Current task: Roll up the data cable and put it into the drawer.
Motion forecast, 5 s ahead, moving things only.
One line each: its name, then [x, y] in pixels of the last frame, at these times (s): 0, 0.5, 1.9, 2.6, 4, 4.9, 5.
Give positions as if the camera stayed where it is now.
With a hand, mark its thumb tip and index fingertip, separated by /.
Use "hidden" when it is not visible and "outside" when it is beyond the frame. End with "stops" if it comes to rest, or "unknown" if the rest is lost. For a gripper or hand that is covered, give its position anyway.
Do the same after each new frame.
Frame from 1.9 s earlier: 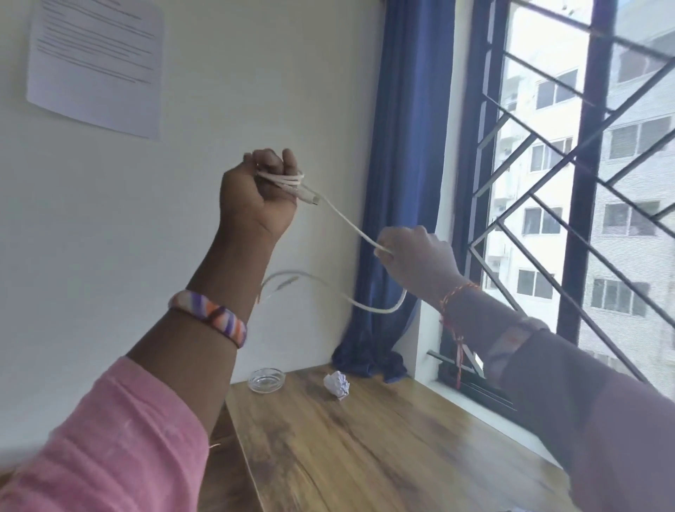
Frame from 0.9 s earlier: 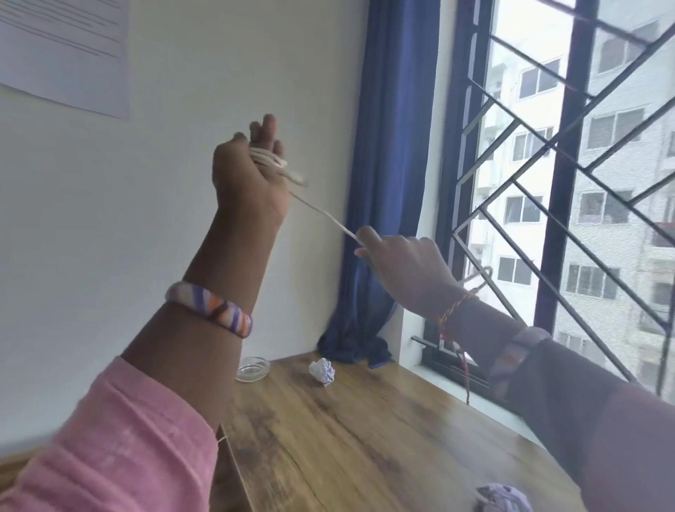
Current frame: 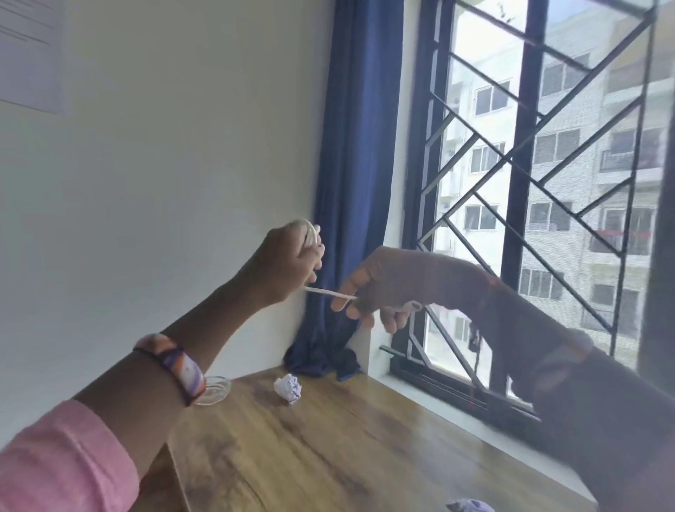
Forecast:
white data cable: [312, 241] [342, 249] [328, 261] [351, 292] [282, 377] [153, 341] [121, 352]
left hand: [320, 235]/[315, 254] [329, 201]/[331, 236] [336, 238]/[337, 250] [374, 286]/[355, 291] [271, 357]/[287, 350] [149, 342]/[152, 337] [147, 347]/[144, 348]
right hand: [349, 313]/[339, 316] [345, 269]/[354, 285] [366, 269]/[362, 272] [344, 306]/[345, 300] [399, 277]/[392, 288] [125, 364]/[126, 367] [116, 344]/[113, 341]

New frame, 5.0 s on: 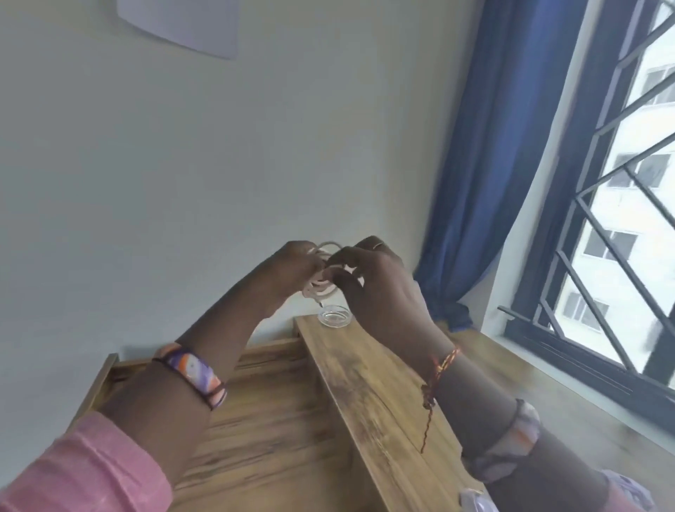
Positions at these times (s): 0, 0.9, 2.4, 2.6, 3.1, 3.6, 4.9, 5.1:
white data cable: [325, 269] [152, 269] [282, 277] [310, 289] [329, 298] [346, 313] [353, 318] [347, 306]
left hand: [340, 268]/[335, 269] [157, 270]/[166, 250] [268, 286]/[269, 247] [305, 278]/[314, 269] [323, 270]/[344, 285] [349, 288]/[360, 283] [364, 334]/[348, 326] [353, 302]/[348, 306]
right hand: [329, 262]/[322, 259] [145, 243]/[129, 232] [285, 297]/[258, 288] [308, 291]/[308, 268] [336, 279]/[331, 256] [341, 279]/[322, 288] [341, 287]/[347, 314] [340, 277]/[342, 305]

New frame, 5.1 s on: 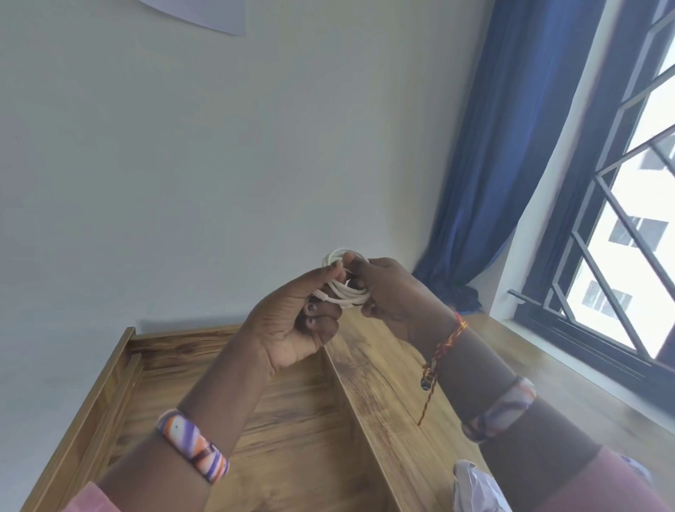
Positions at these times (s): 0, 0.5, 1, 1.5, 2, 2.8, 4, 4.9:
white data cable: [344, 279] [338, 277] [353, 274] [354, 278] [341, 290] [347, 287] [292, 316] [321, 342]
left hand: [347, 272]/[344, 278] [342, 294]/[346, 289] [354, 304]/[364, 286] [357, 280]/[355, 285] [349, 291]/[344, 297] [361, 298]/[349, 277] [294, 321]/[302, 318] [331, 336]/[343, 326]
right hand: [339, 252]/[341, 279] [335, 254]/[337, 281] [349, 257]/[348, 281] [362, 264]/[360, 284] [344, 296]/[338, 303] [344, 293]/[345, 295] [375, 319]/[375, 321] [316, 331]/[319, 309]

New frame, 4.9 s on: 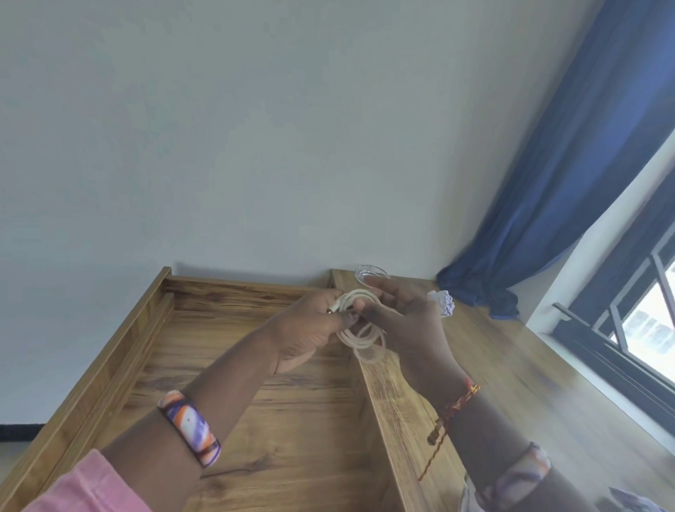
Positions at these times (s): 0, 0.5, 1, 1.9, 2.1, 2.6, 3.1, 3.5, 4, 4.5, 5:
white data cable: [358, 319] [358, 372] [374, 441] [271, 408] [303, 447] [372, 501] [363, 510] stops
left hand: [365, 315]/[379, 307] [367, 387]/[358, 369] [365, 437]/[369, 433] [265, 399]/[268, 407] [295, 440]/[302, 451] [363, 482]/[356, 472] [340, 455]/[335, 444] [352, 460]/[349, 434] outside/[401, 460] outside outside
right hand: [351, 306]/[357, 284] [340, 363]/[337, 365] [369, 444]/[366, 445] [428, 436]/[417, 443] [393, 430]/[386, 437] [373, 429]/[375, 435] [371, 430]/[373, 433] [379, 434]/[373, 432] outside/[380, 499] outside outside

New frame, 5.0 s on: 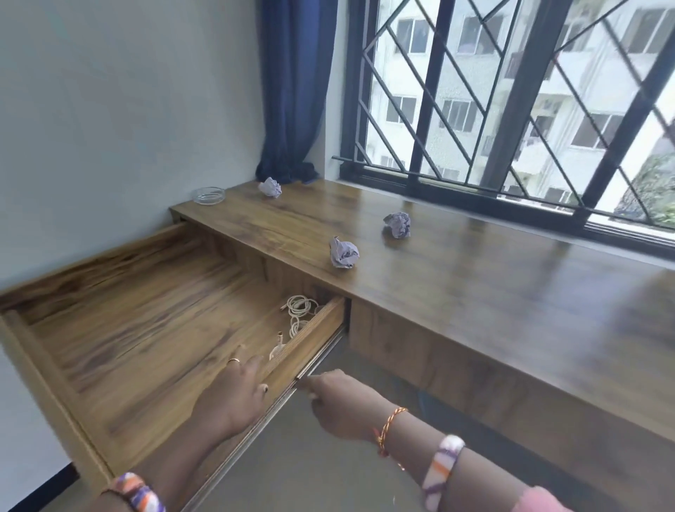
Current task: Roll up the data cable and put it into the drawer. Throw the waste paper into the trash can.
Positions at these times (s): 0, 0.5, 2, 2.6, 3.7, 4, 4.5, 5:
wooden drawer: [163, 333] [169, 335] [232, 289] [242, 281] [231, 263] stops
crumpled paper ball: [398, 225] [398, 225] [398, 225] [398, 225] [398, 225] [398, 225] [404, 226] [350, 238]
crumpled paper ball: [344, 252] [344, 252] [344, 252] [344, 252] [343, 244] [381, 240] [385, 240] [368, 247]
left hand: [265, 379]/[263, 351] [101, 424]/[51, 402] [276, 301]/[241, 261] [283, 298]/[301, 264] [319, 238]/[316, 238] [386, 218]/[392, 200] [401, 235]/[401, 239] [350, 247]/[352, 251]
right hand: [322, 390]/[294, 376] [115, 470]/[139, 448] [287, 309]/[287, 312] [308, 288]/[313, 267] [344, 252]/[345, 245] [377, 248]/[384, 242] [379, 245]/[389, 233] [361, 255]/[374, 241]

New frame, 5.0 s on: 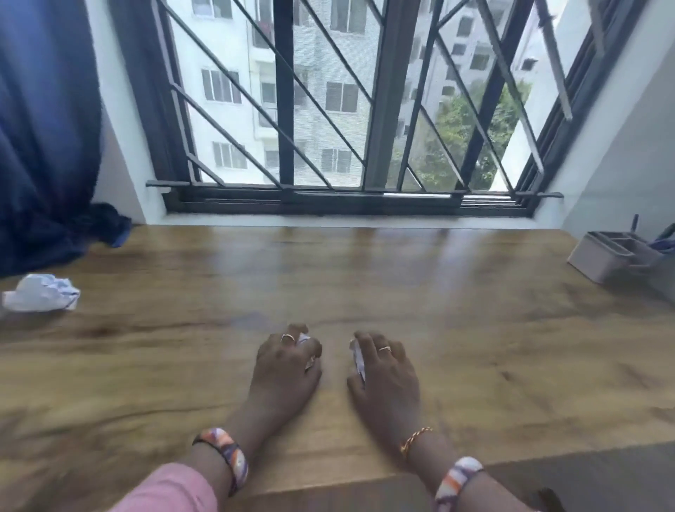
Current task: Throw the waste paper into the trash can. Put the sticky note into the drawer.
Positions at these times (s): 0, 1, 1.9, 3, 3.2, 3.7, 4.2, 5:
crumpled paper ball: [42, 293] [42, 293] [42, 293] outside outside outside hidden hidden
crumpled paper ball: [306, 348] outside hidden hidden hidden hidden hidden hidden
crumpled paper ball: [359, 359] outside hidden hidden hidden hidden hidden hidden
left hand: [315, 364]/[315, 365] outside outside outside outside unknown
right hand: [353, 378]/[354, 339] outside outside outside outside outside unknown

